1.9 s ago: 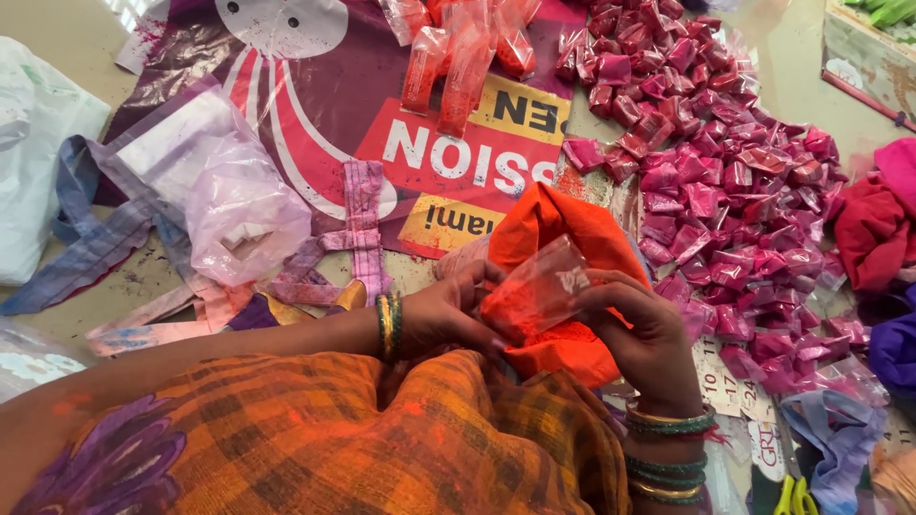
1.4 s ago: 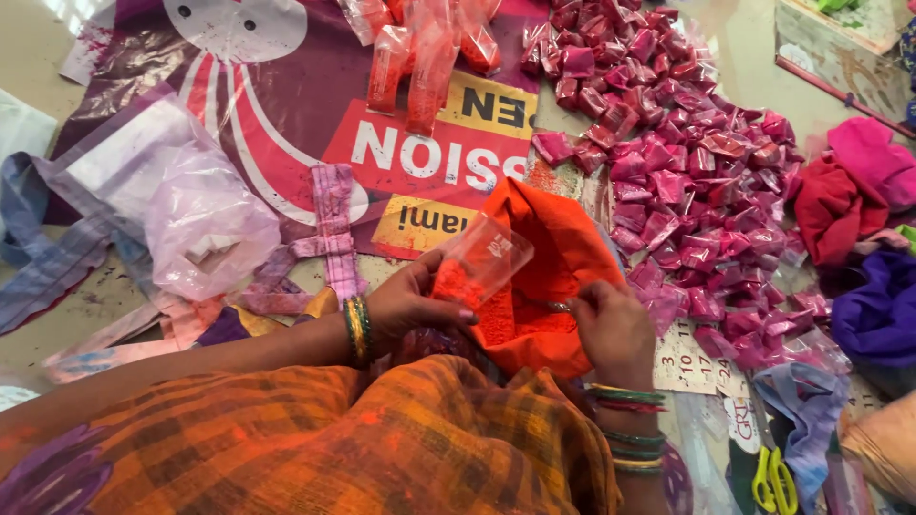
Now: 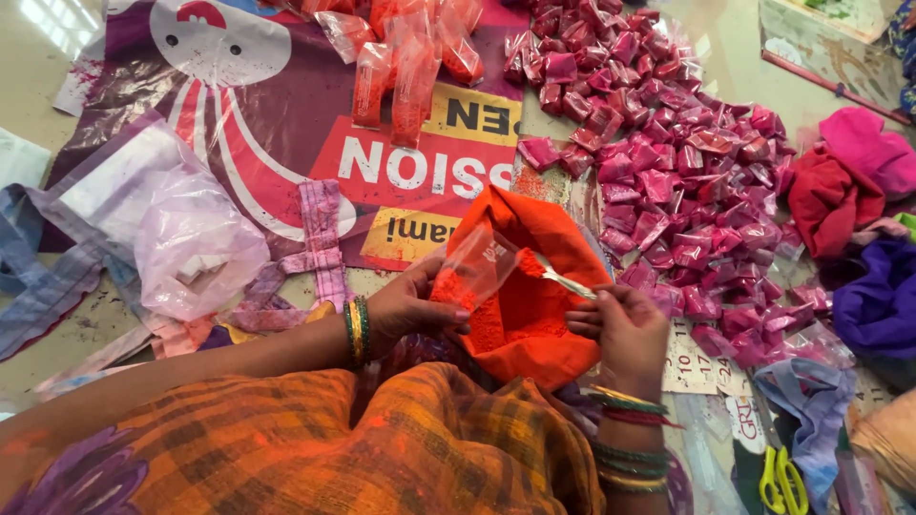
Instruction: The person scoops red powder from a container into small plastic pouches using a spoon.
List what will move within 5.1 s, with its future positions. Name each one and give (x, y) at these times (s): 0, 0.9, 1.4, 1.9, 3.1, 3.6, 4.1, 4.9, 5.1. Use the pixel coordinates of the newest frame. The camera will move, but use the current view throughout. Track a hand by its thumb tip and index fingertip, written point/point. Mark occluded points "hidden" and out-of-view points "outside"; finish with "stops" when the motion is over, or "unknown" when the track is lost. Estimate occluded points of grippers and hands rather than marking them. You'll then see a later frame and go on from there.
small metal spoon: (561, 280) (579, 258) (574, 282) (570, 302) stops
small clear plastic pouch: (474, 269) (460, 271) (471, 273) hidden (434, 97) stops
small clear plastic pouch: hidden hidden hidden hidden hidden (720, 448) (747, 425) (765, 298) (637, 252)
left hand: (461, 314)/(471, 273) (440, 324)/(461, 254) (453, 304)/(475, 251) (374, 192)/(379, 196) (216, 266)/(202, 265) unknown
right hand: (603, 293)/(597, 291) (615, 296)/(616, 284) (545, 293)/(552, 281) (602, 319)/(604, 306) (636, 312)/(636, 309) (717, 491)/(736, 485) (727, 444)/(734, 443) (807, 279)/(795, 285) (674, 236)/(646, 224)

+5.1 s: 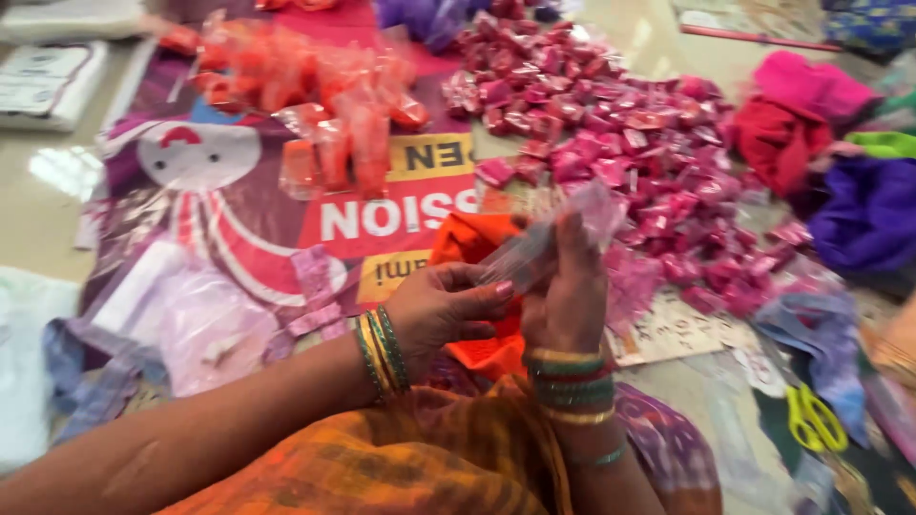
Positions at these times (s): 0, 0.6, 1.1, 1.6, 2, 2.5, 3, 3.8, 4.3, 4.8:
small metal spoon: (526, 301) (526, 301) (526, 301) (526, 301) (526, 301) (526, 301) hidden hidden (500, 266) (490, 262)
small clear plastic pouch: (551, 240) (439, 282) (440, 311) (444, 321) (452, 346) (444, 328) (428, 285) (418, 287) (413, 290) (411, 296)
left hand: (500, 288)/(500, 283) (435, 291)/(435, 291) (426, 295)/(422, 303) (453, 354)/(440, 298) (443, 384)/(463, 299) (435, 372)/(444, 294) (432, 331)/(419, 270) (422, 332)/(407, 276) (418, 335)/(404, 280) (419, 343)/(403, 283)
right hand: (576, 218)/(554, 214) (467, 299)/(432, 280) (474, 332)/(460, 322) (433, 372)/(415, 325) (460, 393)/(421, 363) (538, 296)/(541, 289) (516, 294)/(513, 283) (510, 267)/(512, 262) (520, 264)/(510, 259) (555, 266)/(540, 260)

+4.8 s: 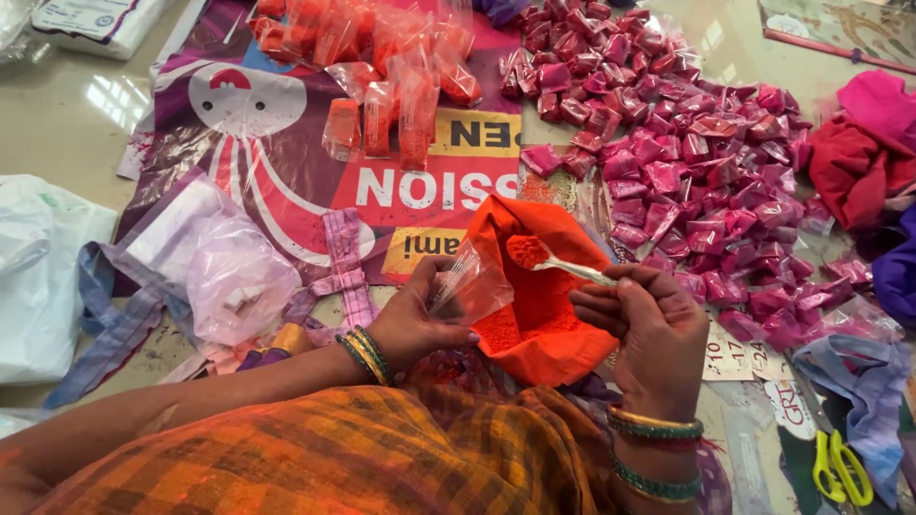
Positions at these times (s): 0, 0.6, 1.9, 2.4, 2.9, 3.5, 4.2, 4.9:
small metal spoon: (564, 265) (514, 295) (537, 278) (571, 265) (544, 283) (580, 254) (579, 259) (579, 264)
right hand: (631, 279)/(615, 269) (561, 302)/(549, 286) (554, 280)/(547, 272) (618, 281)/(608, 270) (602, 293)/(586, 281) (614, 273)/(607, 259) (546, 282)/(549, 271) (625, 282)/(613, 270)

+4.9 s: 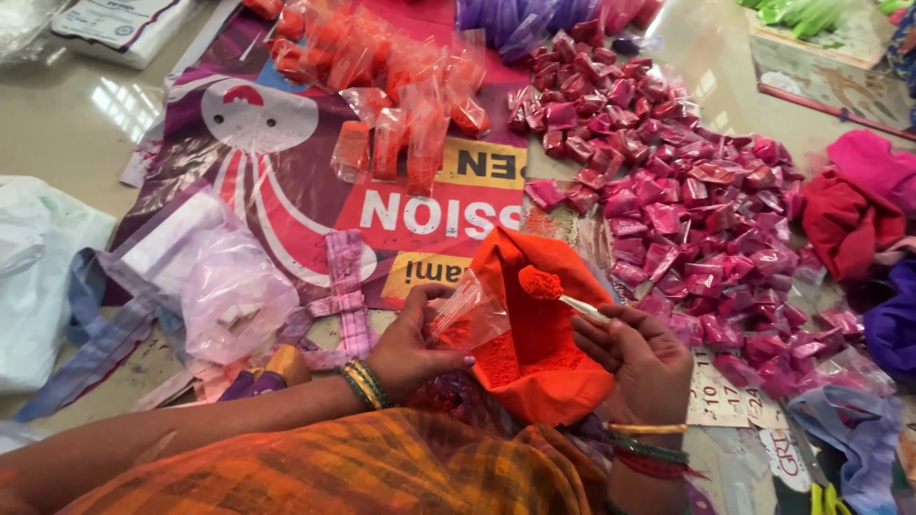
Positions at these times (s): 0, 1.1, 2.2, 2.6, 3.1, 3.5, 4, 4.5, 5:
small metal spoon: (574, 302) (549, 314) (566, 306) (505, 323) (563, 309) hidden hidden hidden hidden
small clear plastic pouch: (468, 315) (465, 317) (461, 318) (461, 317) (464, 320) (458, 354) (466, 368) (494, 345) (487, 352)
left hand: (468, 359)/(457, 293) (464, 360)/(451, 290) (461, 363)/(443, 290) (463, 363)/(446, 289) (466, 366)/(455, 294) (423, 317)/(484, 313) (426, 309)/(500, 344) (462, 390)/(478, 357) (463, 410)/(477, 371)
right hand: (618, 322)/(607, 310) (573, 325)/(569, 308) (614, 330)/(603, 316) (547, 350)/(536, 325) (608, 337)/(592, 309) (520, 363)/(522, 304) (502, 379)/(505, 374) (515, 373)/(520, 362) (511, 388)/(507, 370)

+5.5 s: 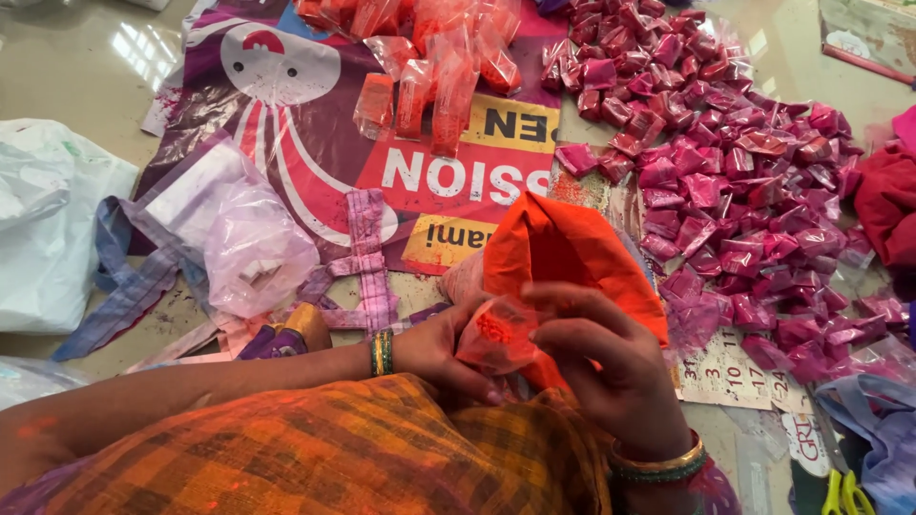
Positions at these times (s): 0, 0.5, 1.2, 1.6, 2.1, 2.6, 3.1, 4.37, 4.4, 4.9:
small metal spoon: hidden (614, 325) hidden hidden (565, 288) (612, 274) (518, 298) (585, 282) (590, 280) (566, 289)
small clear plastic pouch: (499, 335) (507, 306) (475, 269) (493, 284) (494, 286) (482, 284) (479, 292) (473, 296) stops
left hand: (492, 393)/(522, 332) (486, 354)/(491, 291) (436, 254)/(479, 272) (456, 281)/(477, 286) (465, 298)/(480, 273) (450, 271)/(479, 269) (440, 258)/(487, 274) (432, 262)/(465, 280) (432, 261)/(465, 280) (424, 257)/(455, 281)
right hand: (552, 351)/(540, 343) (627, 314)/(628, 295) (597, 308)/(610, 310) (584, 277)/(598, 287) (582, 277)/(589, 288) (673, 292)/(681, 303) (568, 308)/(579, 314) (626, 288)/(619, 286) (637, 289)/(630, 287) (640, 297)/(626, 289)

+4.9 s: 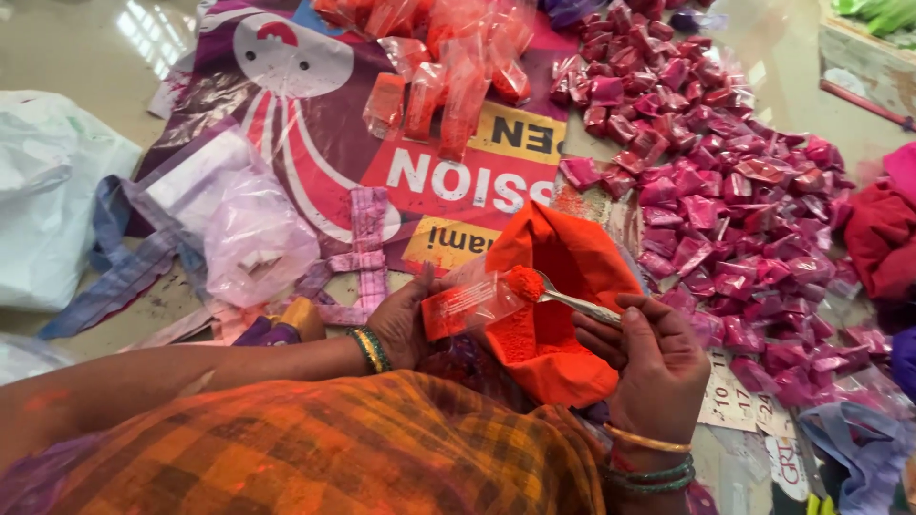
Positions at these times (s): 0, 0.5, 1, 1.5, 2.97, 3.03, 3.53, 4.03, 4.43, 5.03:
small metal spoon: (567, 299) (548, 298) (577, 313) (601, 327) (615, 327) (612, 323) (703, 311) (703, 311) (703, 311) hidden
small clear plastic pouch: (471, 302) (467, 305) (496, 300) (521, 357) (480, 61) stops
small clear plastic pouch: hidden hidden hidden hidden hidden hidden hidden hidden (785, 387) (496, 252)
left hand: (427, 263)/(456, 288) (436, 270)/(461, 286) (459, 262)/(507, 287) (512, 368)/(527, 330) (284, 253)/(272, 258) (302, 280)/(293, 275) (385, 266)/(376, 250) unknown
right hand: (639, 309)/(626, 301) (602, 349)/(581, 324) (541, 358)/(559, 295) (526, 373)/(531, 363) (629, 308)/(626, 305) (629, 306)/(626, 302) (813, 454)/(820, 441) outside (769, 402)/(781, 391) (575, 302)/(597, 271)

